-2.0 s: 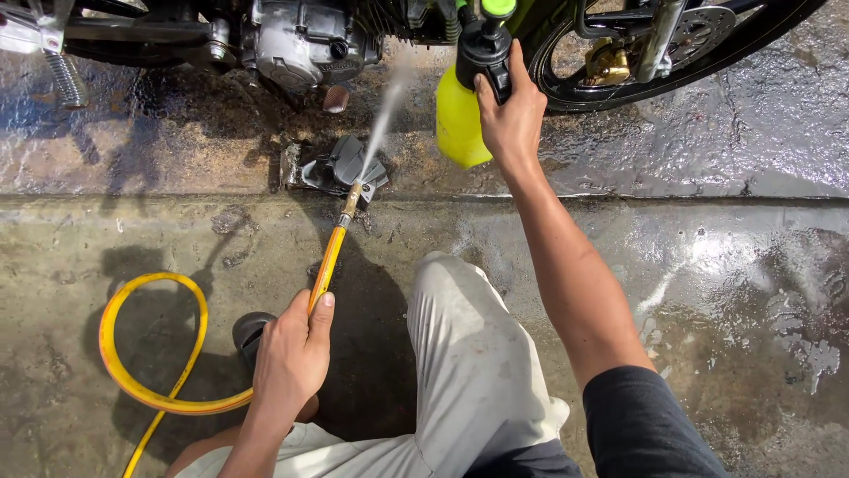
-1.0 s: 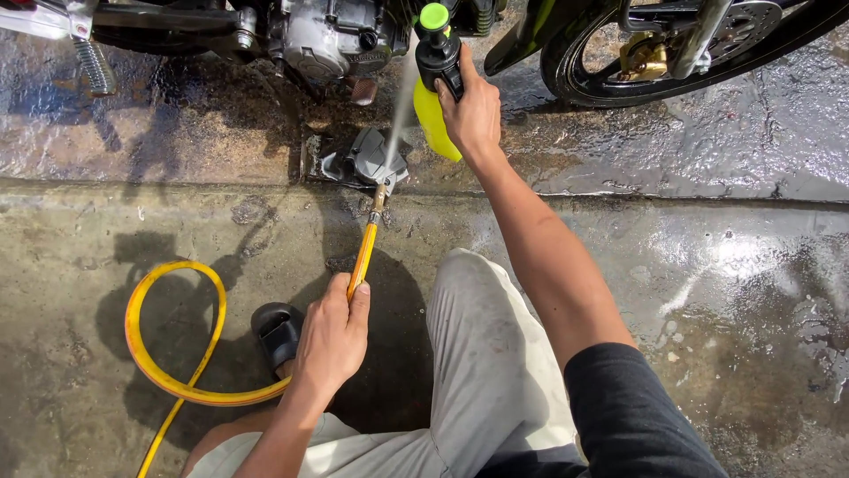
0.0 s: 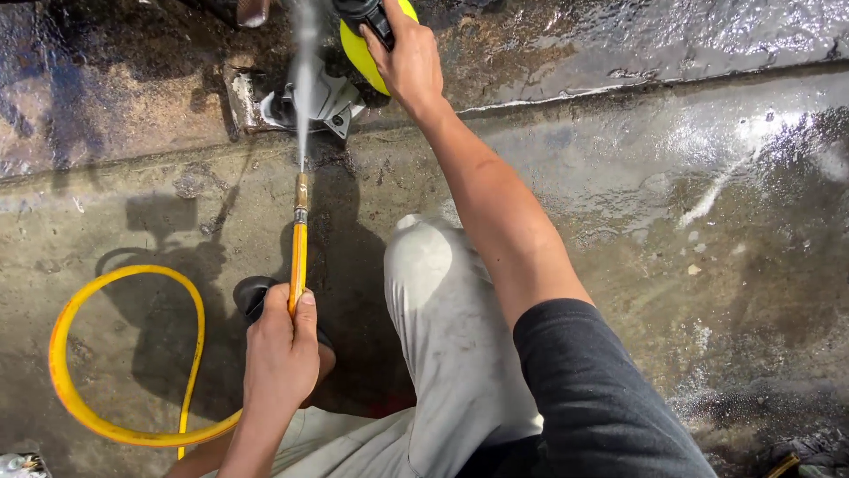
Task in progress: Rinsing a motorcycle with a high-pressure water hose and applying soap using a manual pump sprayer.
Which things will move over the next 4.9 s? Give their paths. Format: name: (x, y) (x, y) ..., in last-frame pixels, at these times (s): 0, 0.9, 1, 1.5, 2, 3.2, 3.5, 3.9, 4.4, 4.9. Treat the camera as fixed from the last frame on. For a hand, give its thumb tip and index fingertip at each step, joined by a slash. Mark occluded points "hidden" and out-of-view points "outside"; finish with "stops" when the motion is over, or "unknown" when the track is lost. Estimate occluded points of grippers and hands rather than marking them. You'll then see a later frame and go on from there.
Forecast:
yellow hose with brass nozzle: (299, 256) (279, 251) (279, 250) (175, 261) outside outside outside outside outside outside
neon yellow pump sprayer: (370, 37) (368, 38) (386, 38) (356, 82) outside outside outside outside outside outside
left hand: (306, 297)/(304, 302) (291, 293)/(286, 300) (290, 291)/(287, 300) (187, 300)/(193, 311) outside outside outside outside outside outside
right hand: (365, 26)/outside (370, 3)/outside (378, 11)/outside (358, 66)/outside outside outside outside outside outside outside

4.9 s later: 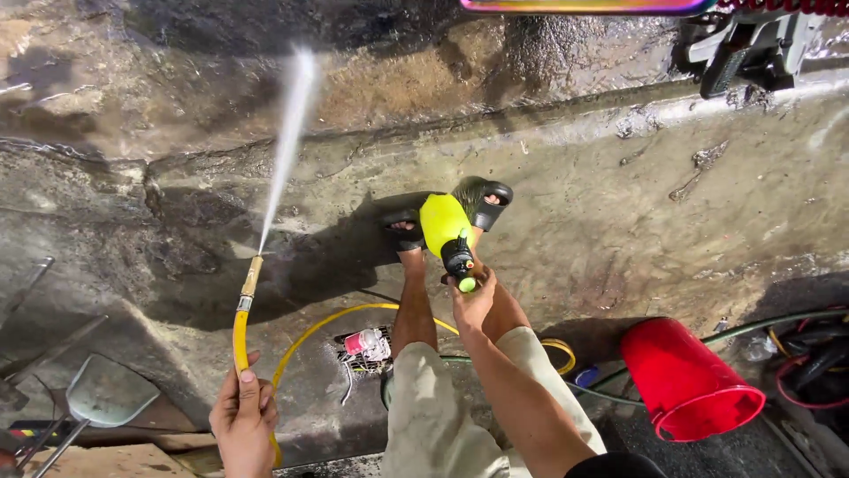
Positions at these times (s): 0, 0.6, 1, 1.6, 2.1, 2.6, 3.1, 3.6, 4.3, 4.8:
yellow hose with brass nozzle: (240, 339) (248, 331) (253, 316) (262, 304) (320, 296) (336, 286) (332, 288) (318, 292) (134, 180) outside
neon yellow pump sprayer: (450, 234) (445, 233) (444, 229) (439, 231) (445, 232) (446, 231) (440, 230) (443, 230) (689, 141) (670, 119)
left hand: (248, 368)/(261, 351) (256, 361)/(266, 343) (261, 351)/(271, 333) (272, 337)/(280, 317) (321, 330)/(331, 311) (337, 317)/(346, 302) (335, 326)/(344, 308) (316, 330)/(327, 313) (128, 219)/(158, 208) outside
right hand: (453, 280)/(482, 266) (456, 328)/(459, 314) (464, 334)/(463, 323) (461, 340)/(458, 333) (456, 317)/(455, 313) (454, 289)/(455, 277) (440, 342)/(440, 338) (412, 271)/(422, 263) (722, 172)/(696, 195) (743, 125)/(717, 162)

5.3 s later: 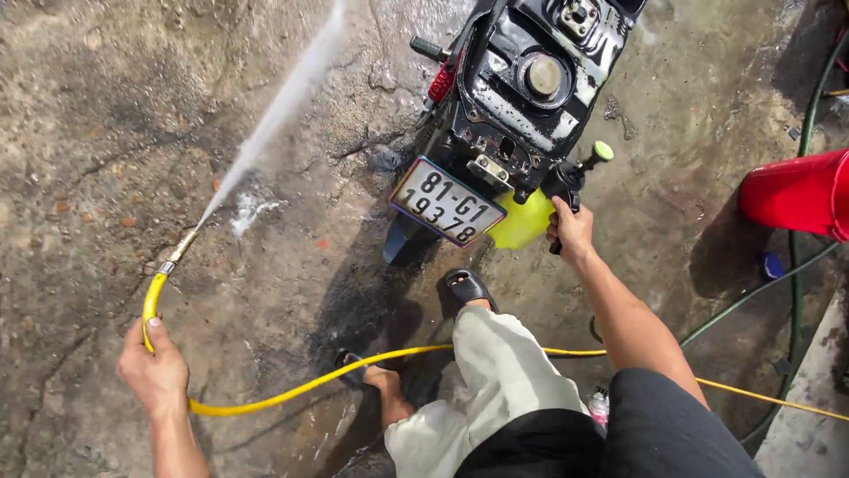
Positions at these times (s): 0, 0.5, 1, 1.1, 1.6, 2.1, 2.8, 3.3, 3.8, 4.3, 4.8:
yellow hose with brass nozzle: (151, 297) (33, 130) (147, 48) (160, 42) outside outside outside outside outside outside outside
neon yellow pump sprayer: (535, 211) (556, 224) (381, 284) (357, 271) (322, 129) (395, 49) (394, 24) outside outside outside outside
left hand: (151, 322)/(154, 319) (17, 154)/(32, 165) (132, 58)/(135, 68) (144, 48)/(148, 60) outside outside outside outside outside outside outside
right hand: (553, 202)/(564, 215) (586, 219)/(583, 241) (397, 293)/(389, 304) (368, 282)/(363, 291) (321, 141)/(322, 148) (392, 56)/(387, 62) (394, 31)/(386, 32) outside outside outside outside

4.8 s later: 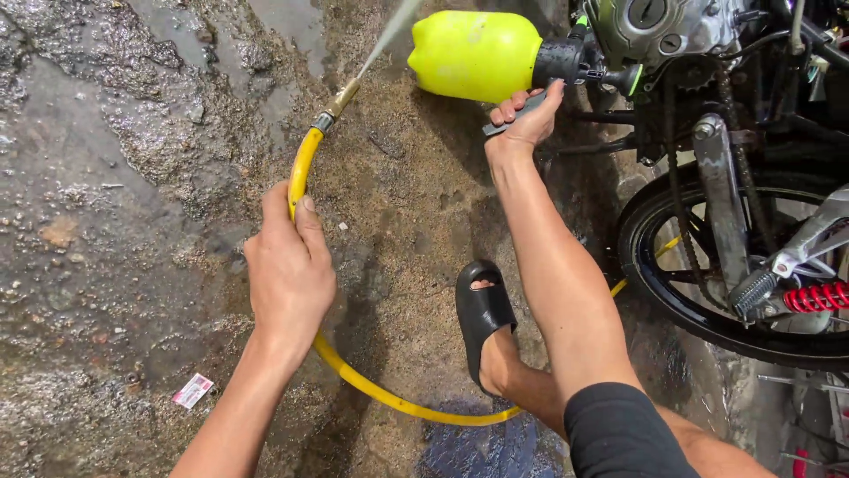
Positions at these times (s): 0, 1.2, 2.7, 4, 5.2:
yellow hose with brass nozzle: (302, 161) (255, 192) (239, 192) (239, 192) (275, 200)
neon yellow pump sprayer: (501, 58) outside outside outside (492, 89)
left hand: (304, 203)/(300, 185) (262, 230)/(258, 215) (245, 232)/(238, 218) (245, 231)/(240, 219) (284, 237)/(285, 226)
right hand: (557, 81)/(533, 97) outside outside outside (533, 124)/(537, 136)

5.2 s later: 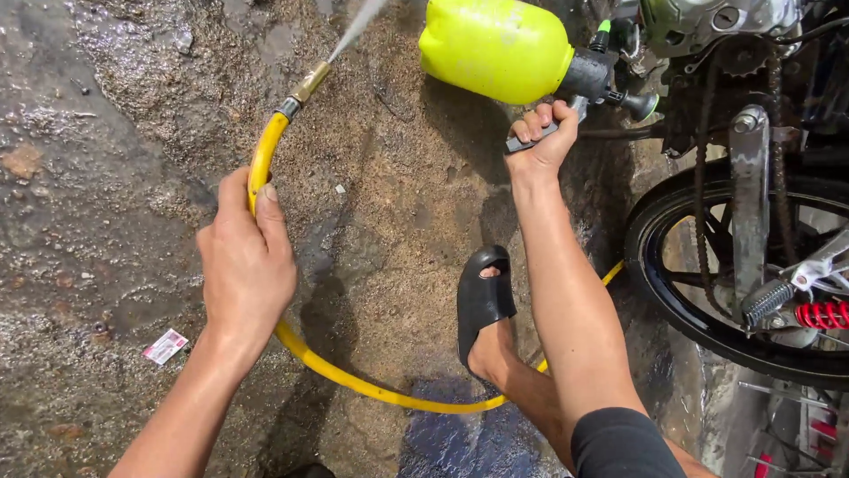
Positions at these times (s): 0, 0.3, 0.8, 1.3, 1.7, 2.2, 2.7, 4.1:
yellow hose with brass nozzle: (265, 149) (273, 141) (351, 146) (360, 173) (413, 187) (440, 202) (400, 187) (394, 181)
neon yellow pump sprayer: (517, 57) (564, 77) (584, 138) (582, 187) (622, 156) (685, 150) (780, 246) outside
left hand: (273, 193)/(275, 181) (282, 189)/(285, 175) (344, 196)/(340, 184) (358, 229)/(348, 214) (403, 246)/(391, 228) (431, 265)/(416, 244) (384, 239)/(373, 224) (376, 224)/(364, 211)
right hand: (557, 100)/(559, 115) (590, 121)/(586, 140) (610, 162)/(615, 174) (613, 201)/(616, 205) (660, 178)/(660, 178) (748, 162)/(745, 156) (845, 260)/(848, 258) outside

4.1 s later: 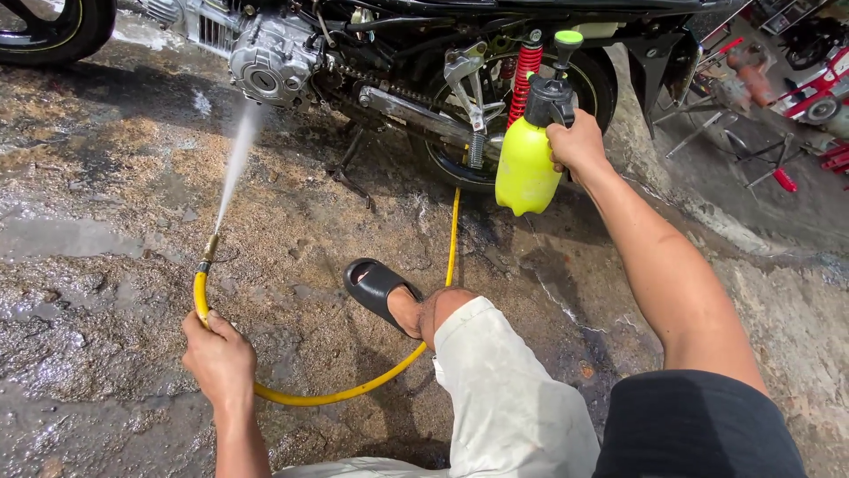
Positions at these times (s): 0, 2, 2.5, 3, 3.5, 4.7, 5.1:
yellow hose with brass nozzle: (200, 292) (171, 361) (220, 387) (265, 411) (256, 431) (303, 415) (404, 352)
neon yellow pump sprayer: (533, 153) (538, 242) (530, 256) (531, 257) (532, 249) stops
left hand: (207, 315)/(207, 316) (175, 381)/(155, 385) unknown
right hand: (558, 132)/(555, 130) (554, 249)/(559, 244) (541, 255)/(550, 235) (544, 263)/(546, 248) (577, 227)/(561, 221) (545, 247)/(544, 233) (542, 245)/(543, 230)

